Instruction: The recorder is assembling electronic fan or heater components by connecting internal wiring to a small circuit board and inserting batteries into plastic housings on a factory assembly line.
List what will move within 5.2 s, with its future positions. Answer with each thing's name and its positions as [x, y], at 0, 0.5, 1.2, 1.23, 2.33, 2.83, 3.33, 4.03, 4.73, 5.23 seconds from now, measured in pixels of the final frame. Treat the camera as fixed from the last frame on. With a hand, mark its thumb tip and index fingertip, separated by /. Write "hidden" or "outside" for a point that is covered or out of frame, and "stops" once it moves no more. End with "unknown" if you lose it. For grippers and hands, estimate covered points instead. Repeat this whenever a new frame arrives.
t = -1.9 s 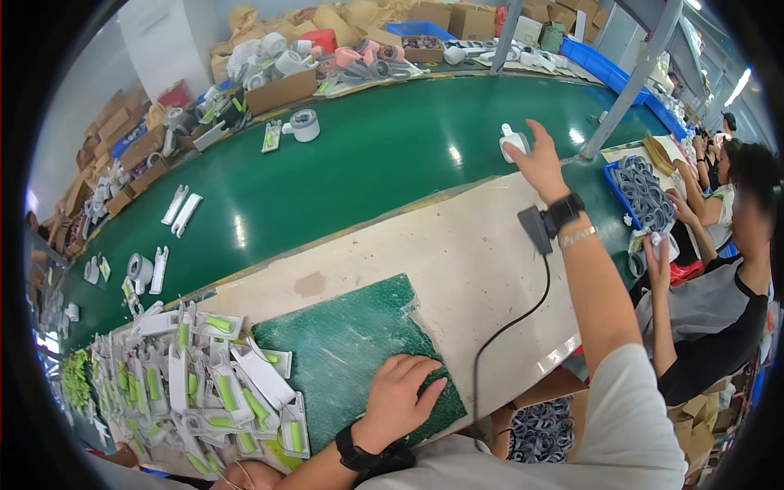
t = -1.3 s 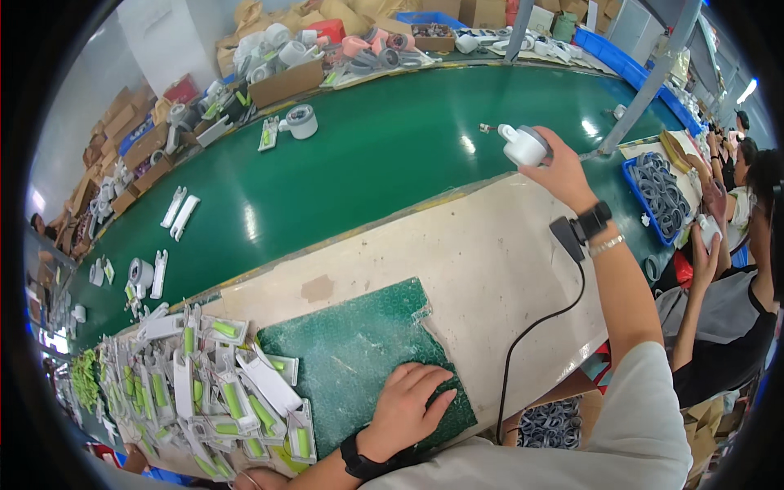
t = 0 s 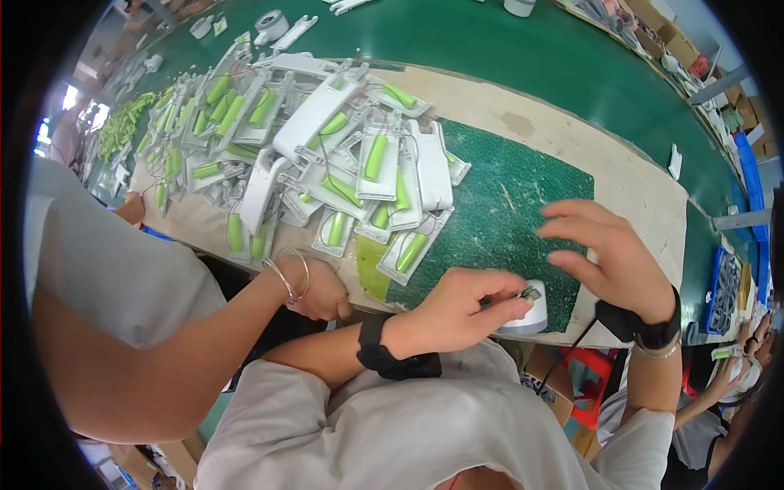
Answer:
white round fan head with wired circuit board: [524, 311] [502, 309] [501, 302] [503, 304] [498, 312] [494, 311] [507, 311] [498, 306] [505, 306] [510, 317]
white housing with green battery: [377, 162] [385, 159] [534, 247] [531, 248] [526, 247] [513, 251] [529, 259] [517, 254] [534, 252] [538, 237]
left hand: [521, 311]/[520, 299] [488, 318]/[491, 304] [489, 255]/[501, 257] [492, 255]/[504, 258] [501, 282]/[508, 271] [500, 284]/[497, 274] [513, 280]/[513, 271] [514, 277]/[510, 267] [522, 261]/[534, 231] [524, 253]/[530, 203]
right hand: [558, 254]/[551, 224] [374, 110]/[392, 110] [531, 273]/[535, 264] [530, 277]/[534, 269] [520, 285]/[529, 280] [516, 289]/[525, 282] [529, 285]/[535, 283] [527, 283]/[526, 276] [481, 323]/[522, 274] [504, 358]/[530, 279]

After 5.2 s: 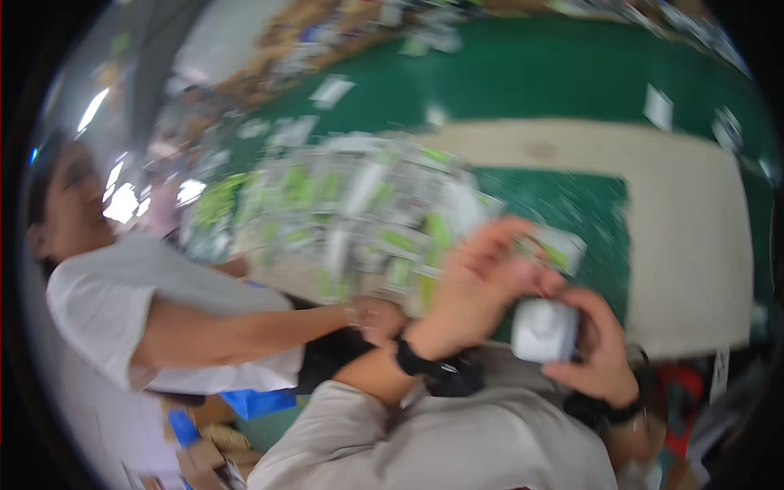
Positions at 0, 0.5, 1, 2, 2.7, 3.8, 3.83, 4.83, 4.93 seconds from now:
white round fan head with wired circuit board: [545, 331] [589, 343] [626, 391] [621, 364] [625, 321] [567, 61] [564, 66] [528, 60] [528, 60]
white housing with green battery: [554, 251] [529, 236] [600, 285] [578, 250] [564, 248] [541, 63] [538, 65] [502, 56] [502, 56]
white round fan head with wired circuit board: hidden hidden hidden hidden [697, 125] [697, 125] [697, 125] [658, 168] [644, 239]
white housing with green battery: hidden hidden hidden hidden [707, 111] [707, 111] [707, 111] [609, 120] [578, 199]
left hand: [529, 266]/[532, 222] [540, 257]/[540, 204] [548, 317]/[557, 249] [556, 295]/[566, 246] [560, 256]/[563, 223] [585, 327]/[589, 325] [584, 329]/[588, 327] [578, 268]/[582, 264] [566, 250]/[566, 239]
right hand: [546, 372]/[567, 294] [663, 292]/[611, 294] [581, 451]/[649, 376] [581, 425]/[633, 359] [602, 355]/[639, 284] [554, 58]/[569, 41] [553, 60]/[567, 44] [660, 195]/[650, 142] [650, 262]/[634, 224]

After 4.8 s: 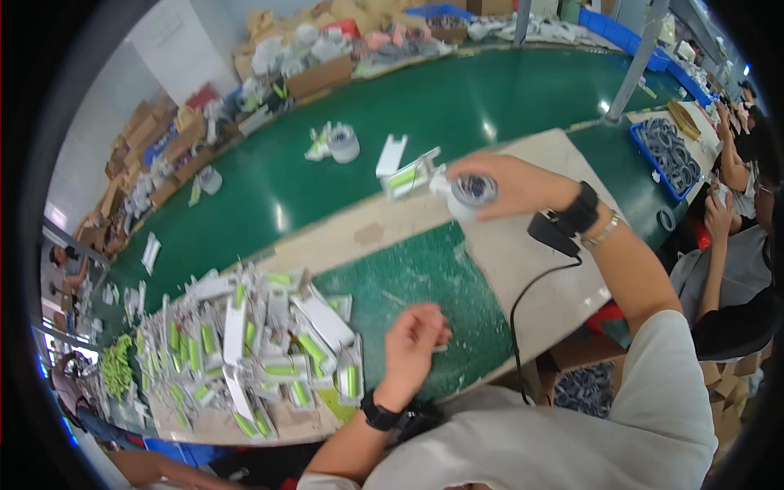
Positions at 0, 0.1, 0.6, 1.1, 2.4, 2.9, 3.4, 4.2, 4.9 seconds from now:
white round fan head with wired circuit board: [470, 194] [483, 260] [494, 265] [502, 252] hidden hidden hidden [490, 284] [493, 280]
white housing with green battery: [408, 179] [407, 263] [450, 319] [448, 321] [482, 327] [488, 329] [444, 339] [442, 332] [436, 333]
left hand: [435, 317]/[438, 310] [416, 310]/[412, 301] [427, 308]/[420, 286] [425, 305]/[423, 287] [444, 285]/[474, 301] [453, 284]/[483, 300] [418, 293]/[453, 295] [407, 291]/[447, 296] [433, 306]/[443, 292]
right hand: [480, 217]/[453, 178] [497, 275]/[464, 258] [484, 293]/[484, 288] [451, 297]/[459, 291] [468, 300]/[474, 293] [475, 301]/[485, 293] [456, 316]/[463, 306] [500, 296]/[484, 255] [506, 303]/[485, 256]

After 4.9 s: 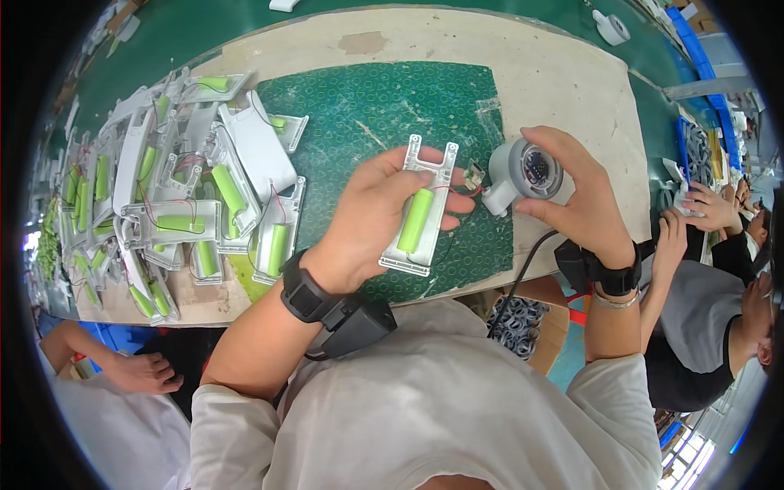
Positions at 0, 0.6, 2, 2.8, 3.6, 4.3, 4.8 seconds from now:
white round fan head with wired circuit board: [526, 170] [529, 171] [529, 171] [527, 170] outside outside outside
white housing with green battery: [419, 211] [428, 206] [424, 201] [425, 199] outside outside outside
white round fan head with wired circuit board: [611, 29] [611, 29] [611, 29] [611, 29] [611, 29] [573, 8] [561, 3]
left hand: [430, 171]/[446, 157] [396, 130]/[455, 147] [398, 137]/[446, 143] [401, 133]/[443, 140] outside outside unknown
right hand: [522, 207]/[527, 134] [555, 186]/[572, 133] [451, 182]/[455, 179] [523, 205]/[527, 127] outside outside [546, 6]/outside

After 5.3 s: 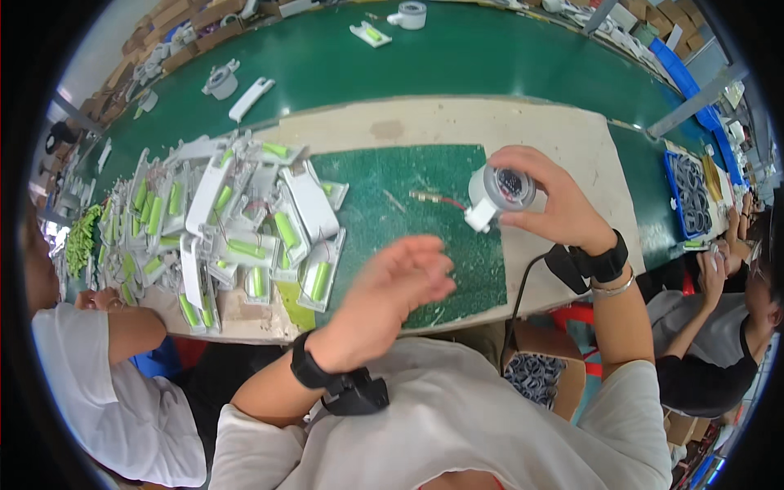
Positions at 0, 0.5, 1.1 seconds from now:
white round fan head with wired circuit board: [502, 189] [484, 227] [484, 227]
left hand: [446, 281]/[451, 253] [329, 318]/[333, 303] [298, 318]/[303, 309]
right hand: [508, 214]/[497, 159] [387, 294]/[373, 269] [330, 235]/[339, 230]

